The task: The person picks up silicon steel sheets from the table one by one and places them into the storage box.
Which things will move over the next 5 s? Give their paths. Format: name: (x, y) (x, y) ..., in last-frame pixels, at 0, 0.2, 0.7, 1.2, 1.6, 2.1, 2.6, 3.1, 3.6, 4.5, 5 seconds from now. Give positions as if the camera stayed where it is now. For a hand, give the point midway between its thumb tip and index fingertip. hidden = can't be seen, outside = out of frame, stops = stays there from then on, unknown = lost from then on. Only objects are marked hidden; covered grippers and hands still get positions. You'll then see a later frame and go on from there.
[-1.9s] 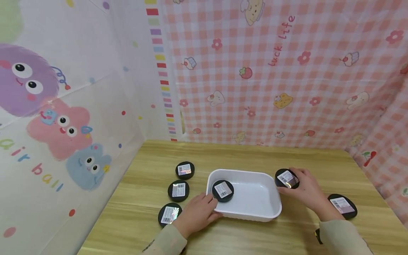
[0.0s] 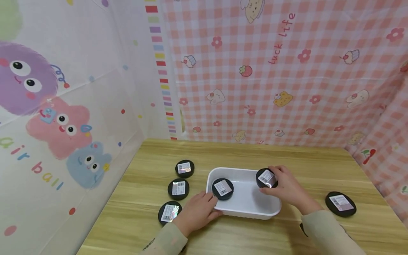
black round disc with barcode label: (267, 178) (265, 178) (262, 180) (258, 181) (254, 181) (249, 181) (244, 180) (238, 180) (233, 180) (228, 183) (226, 183)
right hand: (260, 176) (259, 175) (255, 177) (252, 178) (248, 179) (244, 179) (239, 178) (234, 179) (229, 180) (224, 181) (222, 182)

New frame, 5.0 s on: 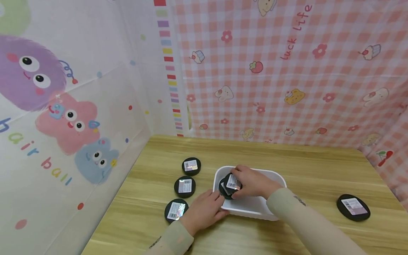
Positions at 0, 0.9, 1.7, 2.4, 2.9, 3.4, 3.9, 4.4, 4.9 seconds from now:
right hand: (229, 181) (226, 184) (225, 186) (224, 185) (226, 182) (230, 182) (234, 182) (233, 181) (238, 179)

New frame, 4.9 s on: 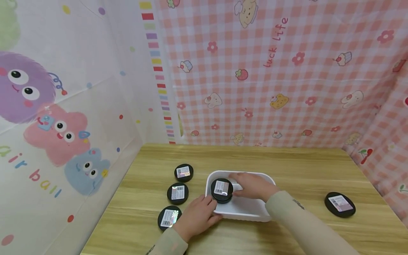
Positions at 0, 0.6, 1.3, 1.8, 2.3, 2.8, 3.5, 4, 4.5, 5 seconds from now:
right hand: (229, 183) (237, 181) (243, 183) (249, 183) (254, 184) (260, 185) (265, 185) (268, 185) (273, 185) (277, 186)

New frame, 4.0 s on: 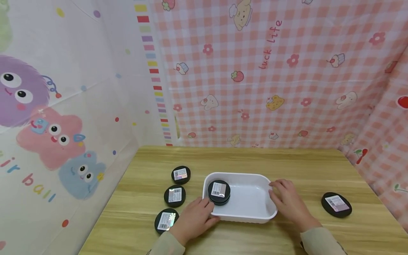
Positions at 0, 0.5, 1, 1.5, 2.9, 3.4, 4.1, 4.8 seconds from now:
right hand: (265, 186) (270, 186) (274, 187) (280, 187) (291, 190) (298, 191) (304, 192) (314, 194)

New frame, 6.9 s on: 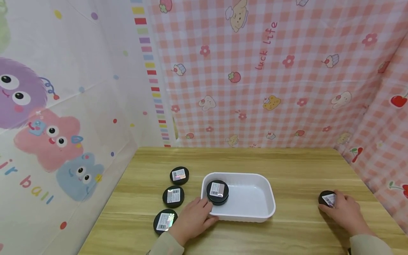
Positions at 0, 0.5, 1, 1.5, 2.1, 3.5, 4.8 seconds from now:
black round disc with barcode label: (332, 202) (331, 201) (331, 198) (328, 196) (317, 191) (292, 182) (263, 180)
right hand: (321, 194) (321, 195) (322, 192) (319, 191) (307, 186) (282, 178) (256, 177)

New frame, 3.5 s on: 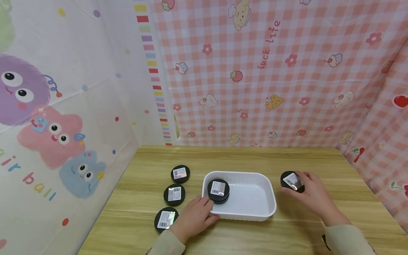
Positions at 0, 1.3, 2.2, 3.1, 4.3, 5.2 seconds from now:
black round disc with barcode label: (293, 181) (265, 179) (247, 181) (232, 179) (220, 182) (217, 184)
right hand: (283, 178) (257, 176) (240, 178) (227, 177) (215, 180) (213, 183)

